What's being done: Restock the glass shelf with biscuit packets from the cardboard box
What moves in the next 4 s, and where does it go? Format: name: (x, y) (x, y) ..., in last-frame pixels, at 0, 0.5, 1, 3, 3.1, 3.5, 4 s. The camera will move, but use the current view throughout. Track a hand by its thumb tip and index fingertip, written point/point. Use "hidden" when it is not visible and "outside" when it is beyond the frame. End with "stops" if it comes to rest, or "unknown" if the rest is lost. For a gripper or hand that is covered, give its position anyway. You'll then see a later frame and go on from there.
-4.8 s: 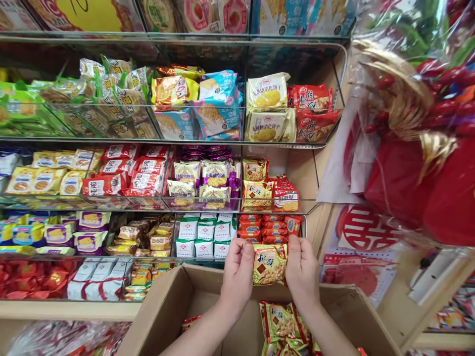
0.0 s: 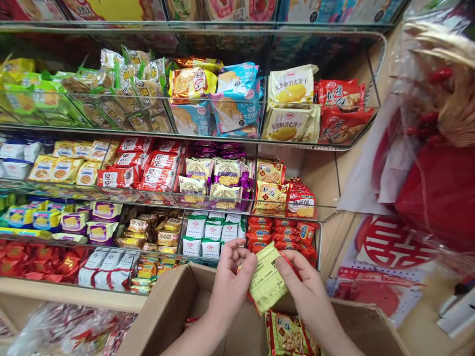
yellow and red biscuit packet: (267, 279) (267, 275) (285, 268) (318, 255) (332, 221) (289, 167) (271, 169)
left hand: (255, 255)/(251, 249) (247, 245)/(251, 261) (251, 251)/(256, 257) unknown
right hand: (275, 261)/(270, 263) (282, 252)/(280, 262) (295, 262)/(297, 264) (330, 264)/(329, 247) (343, 227)/(343, 218) (295, 169)/(301, 163) (272, 174)/(280, 166)

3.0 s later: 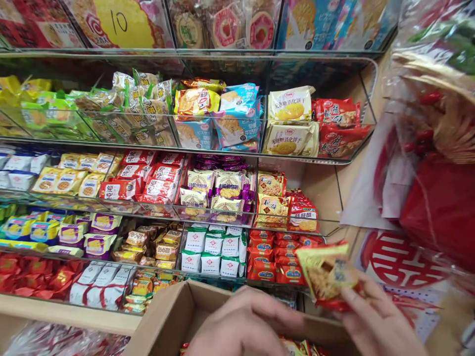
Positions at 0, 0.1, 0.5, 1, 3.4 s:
yellow and red biscuit packet: (327, 274) (339, 237) (293, 179) (275, 180) (275, 183)
right hand: (340, 285)/(337, 264) (351, 244)/(351, 233) (299, 181)/(305, 175) (275, 185)/(283, 177) (284, 331)/(282, 319)

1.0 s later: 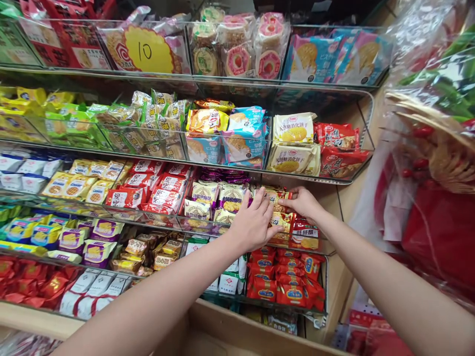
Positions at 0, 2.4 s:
left hand: (286, 228)/(277, 204) (273, 331)/(273, 342)
right hand: (278, 201)/(286, 193) outside/(282, 346)

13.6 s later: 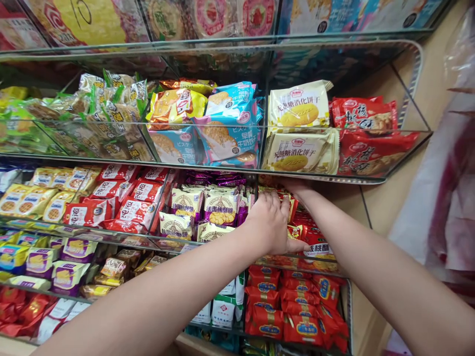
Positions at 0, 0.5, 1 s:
left hand: (315, 250)/(288, 197) (318, 251)/(291, 196) (296, 231)/(284, 194)

